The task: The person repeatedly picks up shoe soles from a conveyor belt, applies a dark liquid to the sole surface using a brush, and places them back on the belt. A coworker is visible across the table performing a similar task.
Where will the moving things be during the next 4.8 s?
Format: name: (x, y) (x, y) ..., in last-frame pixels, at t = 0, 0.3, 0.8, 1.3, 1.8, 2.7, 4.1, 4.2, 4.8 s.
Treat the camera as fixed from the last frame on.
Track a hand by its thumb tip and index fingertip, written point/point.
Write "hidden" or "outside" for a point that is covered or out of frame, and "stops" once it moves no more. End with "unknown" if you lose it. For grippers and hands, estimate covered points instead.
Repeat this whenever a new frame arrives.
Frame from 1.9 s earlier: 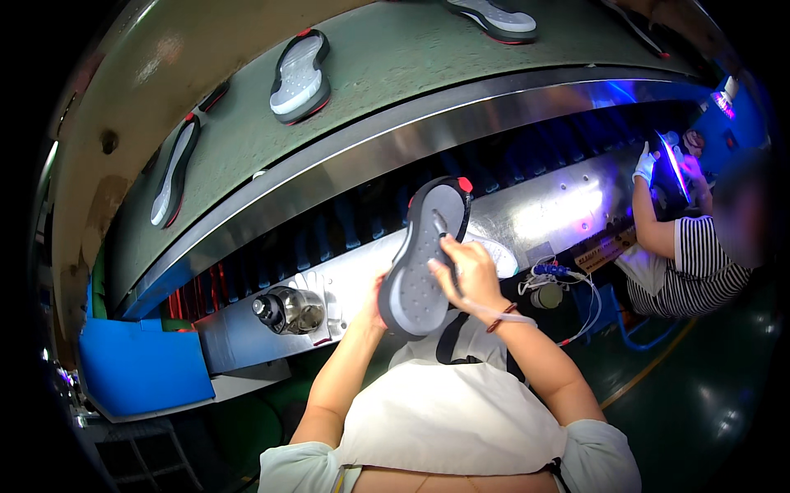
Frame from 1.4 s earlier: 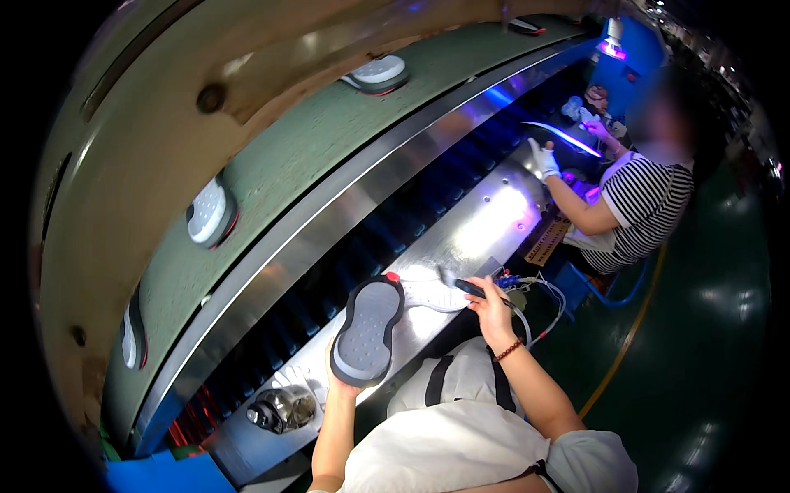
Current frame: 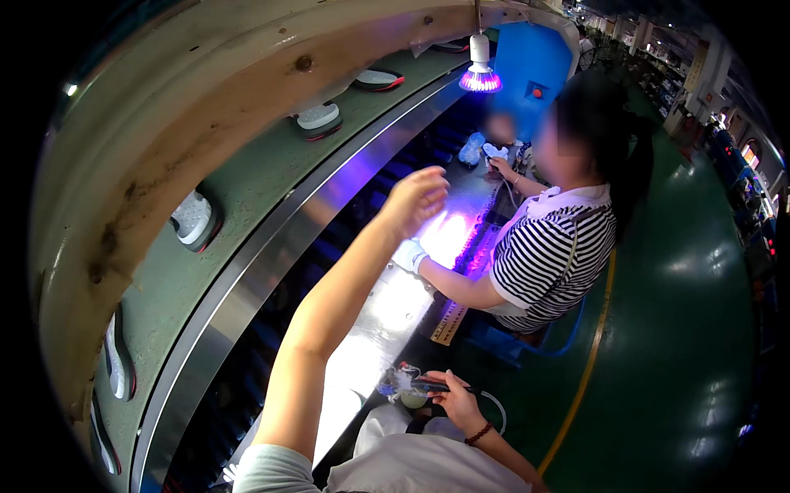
black-handled glue brush with hose: (426, 386) (419, 380) (409, 379) (404, 380) (394, 381) (396, 380) (339, 416) (333, 416) (311, 421)
left hand: (433, 177)/(435, 166) (452, 214)/(442, 182) (149, 360)/(136, 353) (134, 351)/(131, 346) (133, 345)/(141, 348) (141, 341)/(129, 338) (179, 327)/(160, 315) (178, 331)/(159, 318) (125, 399)/(97, 407)
right hand: (447, 372)/(427, 374) (439, 366)/(421, 369) (422, 360)/(404, 367) (415, 362)/(399, 369) (407, 364)/(391, 371) (402, 365)/(387, 372) (357, 405)/(342, 404) (353, 406)/(338, 404) (327, 409)/(313, 410)

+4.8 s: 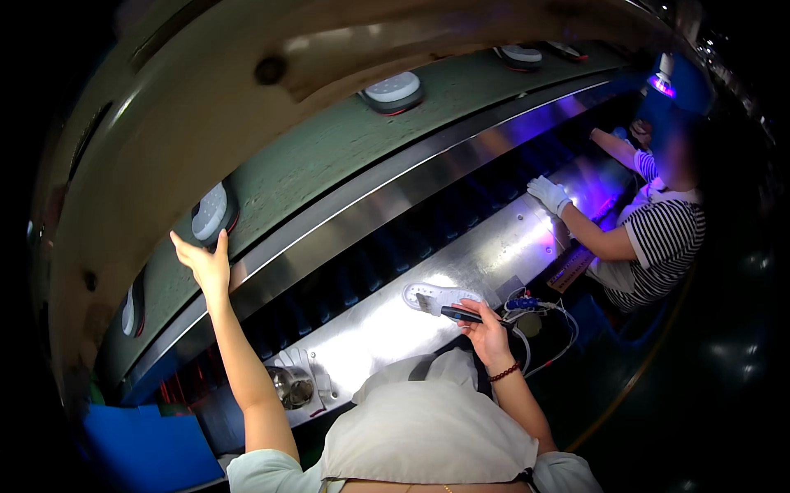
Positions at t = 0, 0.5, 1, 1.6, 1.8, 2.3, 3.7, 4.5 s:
black-handled glue brush with hose: (457, 313) (493, 300) (530, 274) (547, 275) (539, 277) (523, 309) (450, 272) (466, 261)
grey and black shoe sole with red toe: (567, 51) (567, 51) (567, 51) (562, 52) (581, 78) (543, 138) (449, 330) (453, 298)
left hand: (221, 232)/(170, 232) (399, 109)/(350, 66) (571, 86)/(564, 64) (572, 74)/(561, 70) (565, 92)/(557, 95) (497, 197)/(510, 180) (378, 324)/(425, 291) (376, 286)/(421, 253)
right hand: (485, 302)/(462, 303) (520, 292)/(497, 292) (552, 271)/(531, 269) (567, 273)/(548, 270) (556, 273)/(538, 272) (521, 311)/(519, 302) (447, 279)/(444, 273) (474, 268)/(463, 257)

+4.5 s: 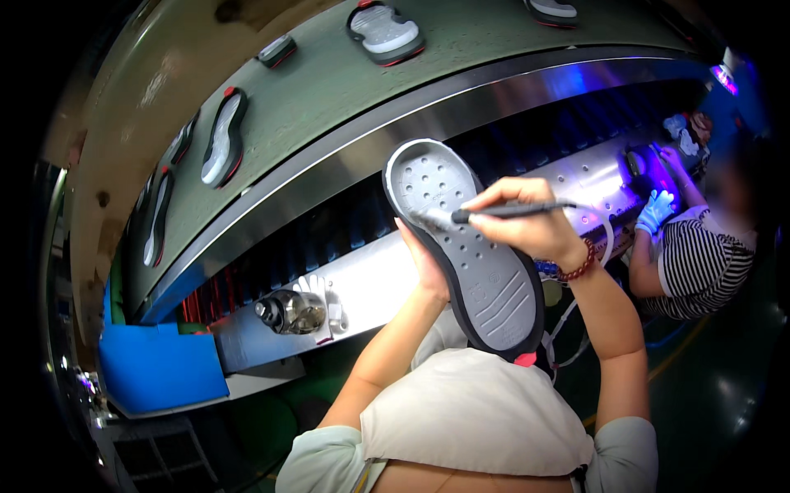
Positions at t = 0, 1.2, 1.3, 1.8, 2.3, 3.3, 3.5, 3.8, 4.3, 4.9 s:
black-handled glue brush with hose: (479, 214) (528, 249) (520, 280) (530, 260) (496, 253) (503, 262) (496, 265) (492, 289) (497, 278) (503, 300)
grey and black shoe sole with red toe: (465, 250) (403, 190) (399, 190) (399, 173) (439, 158) (461, 157) (462, 167) (459, 160) (469, 154) (483, 161)
left hand: (389, 222)/(444, 196) (310, 209)/(374, 132) (307, 206)/(373, 132) (307, 174)/(364, 122) (388, 220)/(429, 191) (441, 272)/(453, 218) (390, 262)/(450, 215) (381, 228)/(440, 200) (385, 210)/(434, 191) (396, 187)/(437, 179)
right hand: (486, 224)/(477, 210) (529, 271)/(524, 254) (525, 290)/(519, 275) (542, 271)/(538, 255) (513, 255)/(507, 241) (518, 265)/(515, 252) (510, 269)/(506, 256) (500, 290)/(497, 276) (507, 284)/(502, 269) (509, 305)/(503, 290)

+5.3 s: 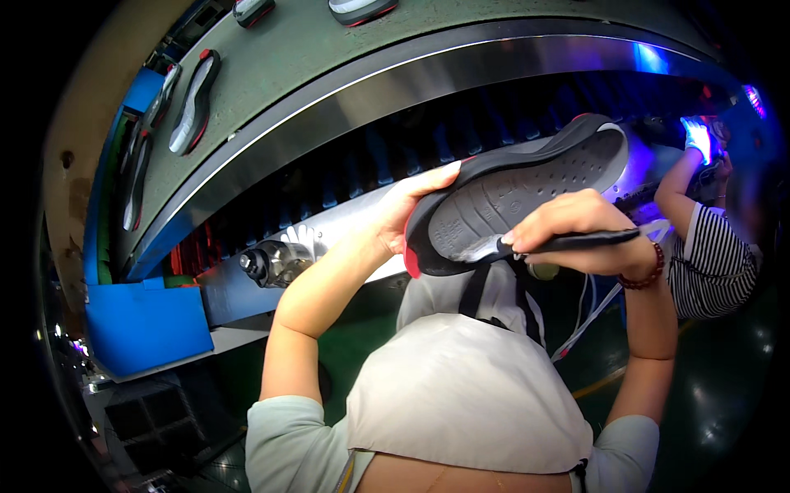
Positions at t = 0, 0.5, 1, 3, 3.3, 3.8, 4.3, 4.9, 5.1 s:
black-handled glue brush with hose: (528, 244) (560, 267) (558, 280) (520, 261) (520, 269) (546, 261) (517, 308) (524, 306) (524, 289)
grey and black shoe sole with red toe: (512, 197) (499, 225) (462, 196) (417, 140) (400, 139) (406, 125) (478, 118) (516, 219) (509, 227)
left hand: (451, 167)/(486, 174) (432, 203)/(460, 203) (395, 186)/(463, 180) (321, 149)/(434, 87) (300, 146)/(404, 74) (291, 136)/(400, 66) (381, 175)/(456, 162) (478, 197)/(502, 203) (483, 199)/(501, 216)
right hand: (532, 268)/(522, 256) (564, 276)/(556, 266) (567, 294)/(567, 273) (533, 277)/(534, 255) (531, 289)/(532, 272) (551, 280)/(549, 261) (527, 303)/(519, 288) (534, 314)/(522, 303) (541, 304)/(530, 295)

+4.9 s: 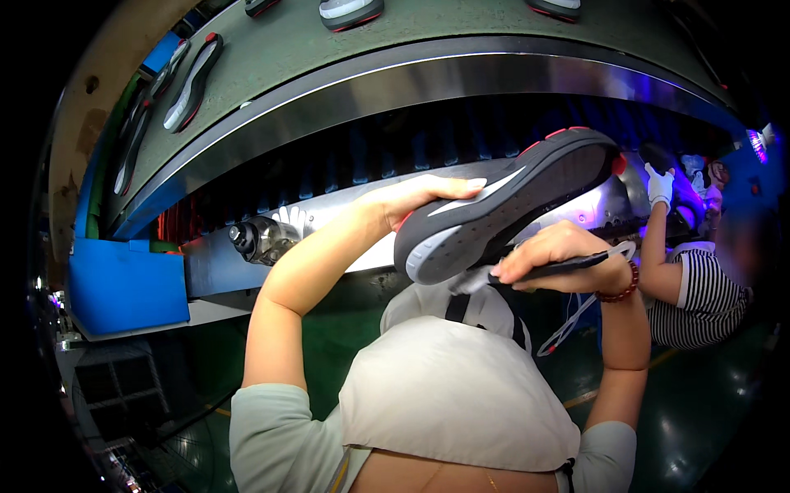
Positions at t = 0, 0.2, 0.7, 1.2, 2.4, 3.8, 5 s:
black-handled glue brush with hose: (511, 275) (512, 260) (539, 226) (556, 237) (565, 166) (530, 214) (552, 244)
grey and black shoe sole with red toe: (506, 206) (500, 212) (481, 200) (468, 200) (474, 201) (369, 208) hidden
left hand: (479, 182)/(494, 194) (482, 184)/(492, 204) (448, 164)/(467, 187) (404, 167)/(428, 179) (430, 181)/(459, 195) (305, 224)/(347, 225) (567, 79)/(561, 80)
right hand: (520, 283)/(510, 272) (525, 275)/(516, 265) (543, 249)/(538, 239) (564, 248)/(559, 236) (554, 170)/(554, 163) (531, 214)/(532, 212) (552, 240)/(549, 237)

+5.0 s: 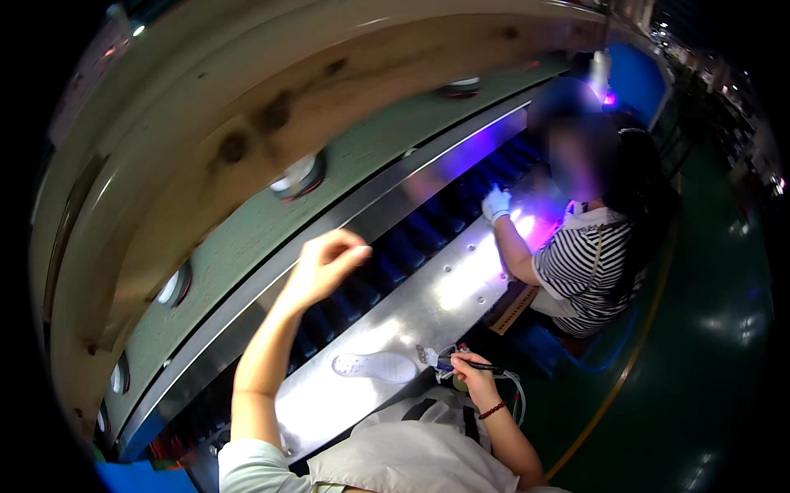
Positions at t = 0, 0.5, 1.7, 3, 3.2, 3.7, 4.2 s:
black-handled glue brush with hose: (457, 362) (403, 374) (390, 376) (426, 380) (417, 380) (386, 380) (377, 365)
grey and black shoe sole with red toe: hidden hidden hidden (412, 319) (362, 326) (301, 409) (300, 424)
left hand: (366, 252)/(365, 250) (251, 254)/(240, 234) (215, 291)/(258, 299) (404, 338)/(402, 323) (360, 347)/(353, 334) (319, 426)/(302, 423) (314, 472)/(312, 455)
right hand: (454, 360)/(451, 358) (404, 374)/(402, 370) (389, 377)/(390, 372) (422, 382)/(418, 379) (416, 382)/(413, 380) (385, 380)/(384, 377) (379, 367)/(379, 359)

